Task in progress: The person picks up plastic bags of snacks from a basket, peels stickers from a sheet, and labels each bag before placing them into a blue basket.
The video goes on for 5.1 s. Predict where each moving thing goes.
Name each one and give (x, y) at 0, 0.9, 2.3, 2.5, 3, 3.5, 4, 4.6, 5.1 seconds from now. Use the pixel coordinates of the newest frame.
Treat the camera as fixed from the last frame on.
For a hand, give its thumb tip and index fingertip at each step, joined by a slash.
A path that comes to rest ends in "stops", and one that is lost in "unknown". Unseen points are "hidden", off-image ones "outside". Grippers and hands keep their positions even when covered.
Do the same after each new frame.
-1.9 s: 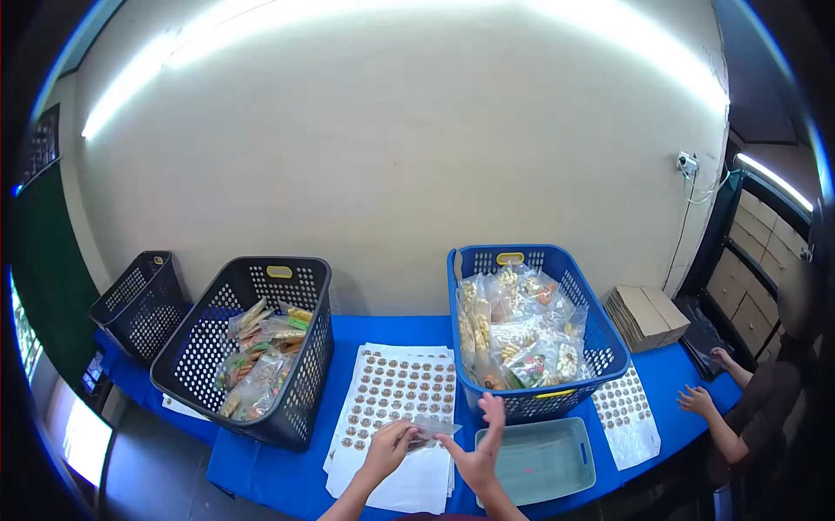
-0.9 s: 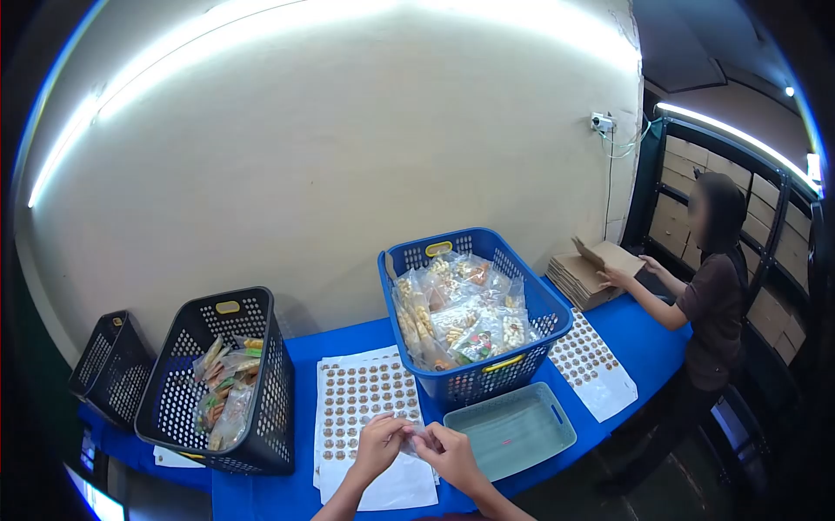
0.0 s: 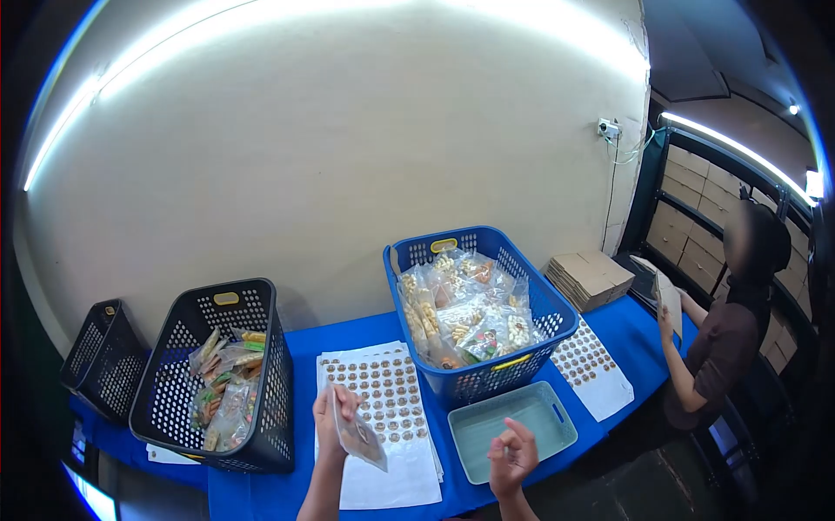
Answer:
clear bag of brown snacks: (359, 432) (485, 433) hidden hidden hidden hidden hidden hidden hidden
clear bag of orange snack balls: hidden hidden hidden hidden hidden hidden hidden (228, 338) (322, 462)
left hand: (333, 387)/(341, 400) (470, 449)/(478, 445) (377, 401)/(364, 373) (284, 403)/(274, 383) (137, 398)/(131, 385) (240, 379)/(240, 371) (244, 449)/(250, 444) (213, 346)/(211, 344) (294, 472)/(295, 463)
right hand: (492, 442)/(506, 421) (495, 470)/(492, 461) (488, 475)/(488, 483) (457, 469)/(460, 479) (372, 470)/(373, 475) (344, 476)/(345, 457) (339, 497)/(341, 486) (337, 499)/(339, 490) (345, 483)/(341, 491)

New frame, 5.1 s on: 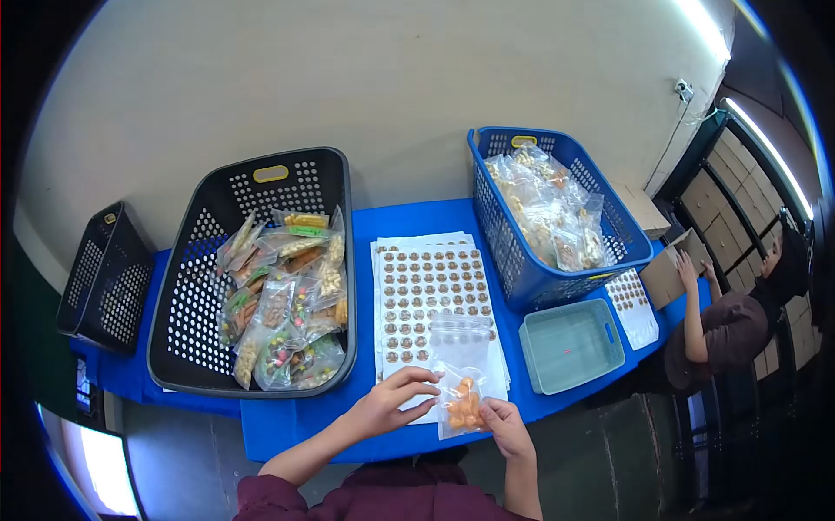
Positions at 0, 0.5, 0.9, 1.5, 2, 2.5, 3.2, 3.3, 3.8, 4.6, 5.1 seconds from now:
clear bag of orange snack balls: (461, 384) (447, 382) (442, 394) (423, 396) (408, 407) (390, 431) (214, 328) (217, 328) (226, 324) (263, 332) (486, 336)
round brown sticker: (423, 354) (423, 354) (423, 354) (423, 354) (423, 354) (423, 354) (423, 354) (420, 355) (420, 358) (473, 371) (571, 346)
left hand: (430, 404)/(438, 393) (434, 413)/(430, 426) (431, 417)/(436, 431) (422, 422)/(425, 422) (410, 427)/(410, 419) (381, 449)/(385, 430) (225, 341)/(215, 325) (229, 338)/(218, 325) (247, 343)/(235, 325) (282, 349)/(266, 324) (487, 347)/(488, 336)
right hand: (483, 405)/(473, 415) (460, 412)/(456, 425) (453, 418)/(448, 426) (433, 425)/(430, 431) (421, 433)/(420, 442) (409, 393)/(406, 383) (420, 366)/(426, 350) (419, 367)/(426, 351) (419, 369)/(422, 360) (482, 372)/(478, 363) (549, 351)/(547, 346)

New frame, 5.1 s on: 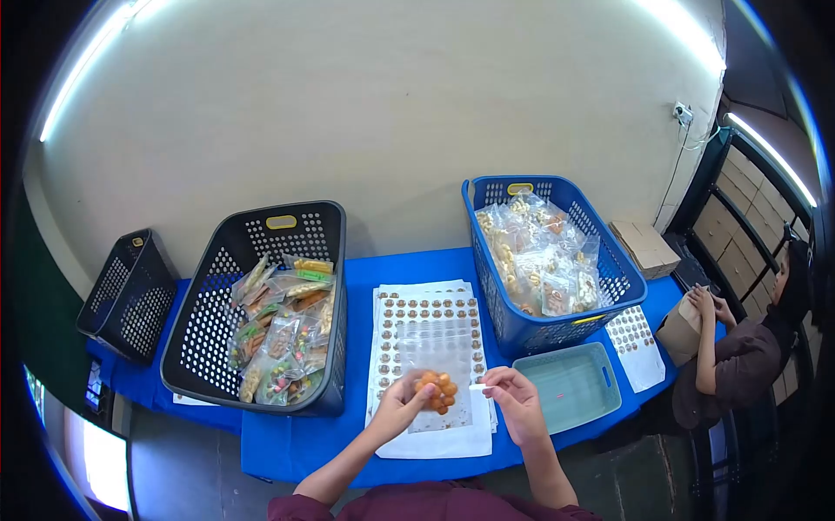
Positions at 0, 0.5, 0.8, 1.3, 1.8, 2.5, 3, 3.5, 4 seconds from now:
clear bag of orange snack balls: (436, 375) (490, 378) (498, 377) (502, 366) (491, 353) (497, 355) (499, 362) (496, 367) (491, 359)
round brown sticker: (478, 387) (544, 391) (526, 389) (529, 368) (538, 339) (520, 350) (529, 357) (518, 366) (517, 358)
left hand: (432, 385)/(440, 376) (486, 388)/(490, 379) (489, 387)/(493, 382) (503, 380)/(498, 373) (484, 359)/(487, 356) (497, 367)/(494, 359) (485, 366)/(490, 362) (493, 379)/(491, 368) (492, 368)/(490, 359)
right hand: (492, 392)/(489, 388) (532, 391)/(529, 375) (516, 390)/(518, 372) (519, 372)/(523, 357) (523, 352)/(533, 338) (511, 362)/(520, 346) (517, 367)/(526, 350) (510, 371)/(518, 356) (521, 353)/(533, 333)

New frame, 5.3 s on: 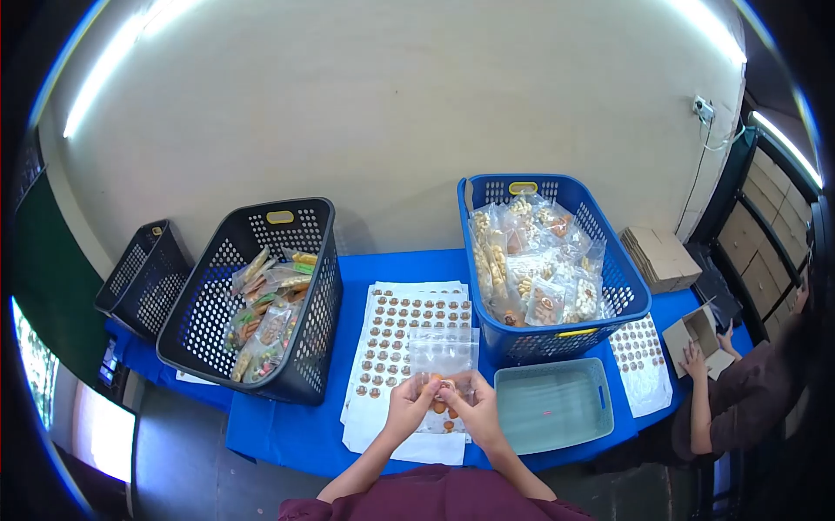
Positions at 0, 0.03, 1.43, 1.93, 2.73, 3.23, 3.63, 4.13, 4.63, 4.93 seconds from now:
clear bag of orange snack balls: (442, 382) (442, 382) (464, 366) (475, 356) (469, 357) (470, 357) (460, 363) (462, 364) (454, 379) (442, 399)
round brown sticker: (445, 387) (444, 387) hidden hidden (471, 362) (473, 363) (460, 369) (462, 371) hidden hidden
left hand: (435, 382)/(443, 381) (434, 382)/(442, 381) (465, 385)/(460, 370) (470, 358)/(469, 356) (466, 362)/(469, 361) (464, 367)/(467, 359) (454, 371)/(460, 365) (452, 376)/(455, 365) (438, 369)/(444, 368) (436, 381)/(438, 384)
right hand: (444, 391)/(448, 384) (443, 392)/(447, 385) (469, 368)/(470, 371) (478, 361)/(475, 360) (476, 369)/(475, 362) (474, 370)/(476, 361) (467, 380)/(467, 368) (468, 373)/(468, 370) (474, 378)/(487, 363) (447, 386)/(453, 385)

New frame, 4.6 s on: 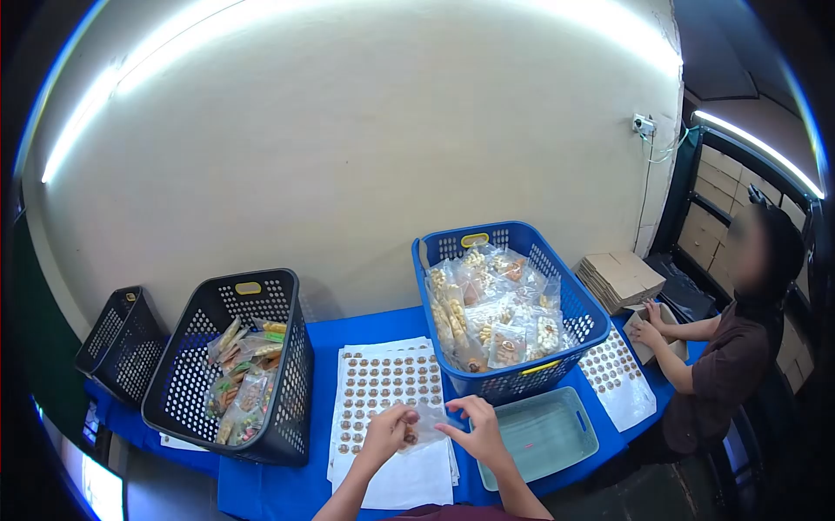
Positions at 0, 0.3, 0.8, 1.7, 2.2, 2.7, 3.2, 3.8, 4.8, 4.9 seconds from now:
clear bag of orange snack balls: (423, 426) (414, 443) (385, 440) (427, 490) (372, 475) (371, 472) (395, 499) (445, 465) (414, 461) (411, 455)
round brown sticker: hidden hidden hidden hidden hidden hidden (382, 497) (428, 463) (404, 463) (399, 459)
left hand: (408, 419)/(414, 417) (407, 430)/(409, 432) (365, 420)/(369, 426) (414, 470)/(422, 461) (349, 459)/(352, 463) (328, 447)/(332, 457) (355, 461)/(360, 473) (330, 460)/(346, 456) (359, 462)/(372, 457) (350, 462)/(360, 453)
right hand: (440, 422)/(450, 408) (418, 433)/(423, 431) (404, 461)/(410, 461) (447, 477)/(452, 474) (367, 486)/(375, 487) (377, 502)/(381, 499) (412, 504)/(397, 505) (459, 450)/(456, 458) (440, 475)/(436, 472) (435, 466)/(432, 464)

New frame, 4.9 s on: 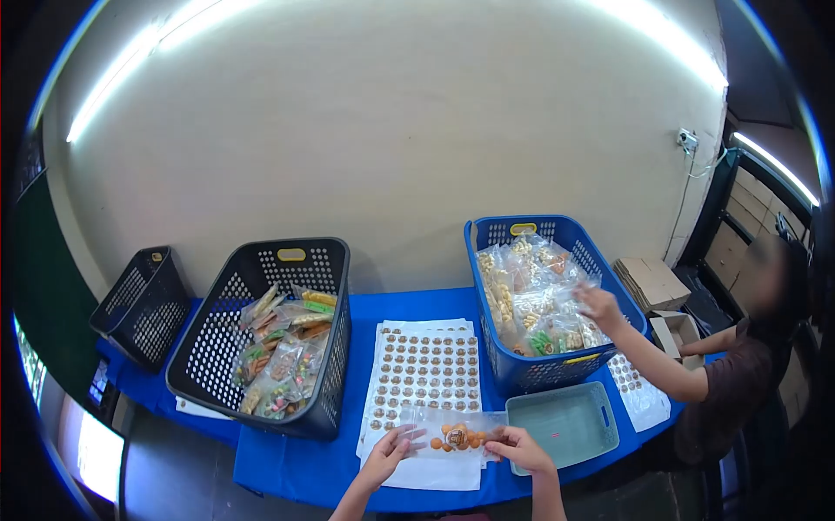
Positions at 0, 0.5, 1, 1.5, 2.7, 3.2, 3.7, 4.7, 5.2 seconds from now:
clear bag of orange snack balls: (454, 435) (536, 336) stops
clear bag of multicolored snacks: hidden (295, 365) (295, 365) hidden (288, 356) (308, 318) (328, 410) (200, 356) (201, 359)
left hand: (406, 439)/(414, 430) (321, 440)/(329, 437) (251, 427)/(266, 427) (301, 370)/(303, 363) (295, 364)/(290, 354) (292, 352)/(292, 318) (332, 434)/(341, 406) (211, 365)/(211, 358) (214, 368)/(213, 360)
right hand: (489, 446)/(485, 443) (515, 376)/(520, 372) (431, 441)/(430, 441) (441, 480)/(442, 478) (417, 482)/(425, 480) (404, 464)/(405, 459) (342, 457)/(339, 453) (384, 435)/(390, 426) (386, 447)/(383, 429)

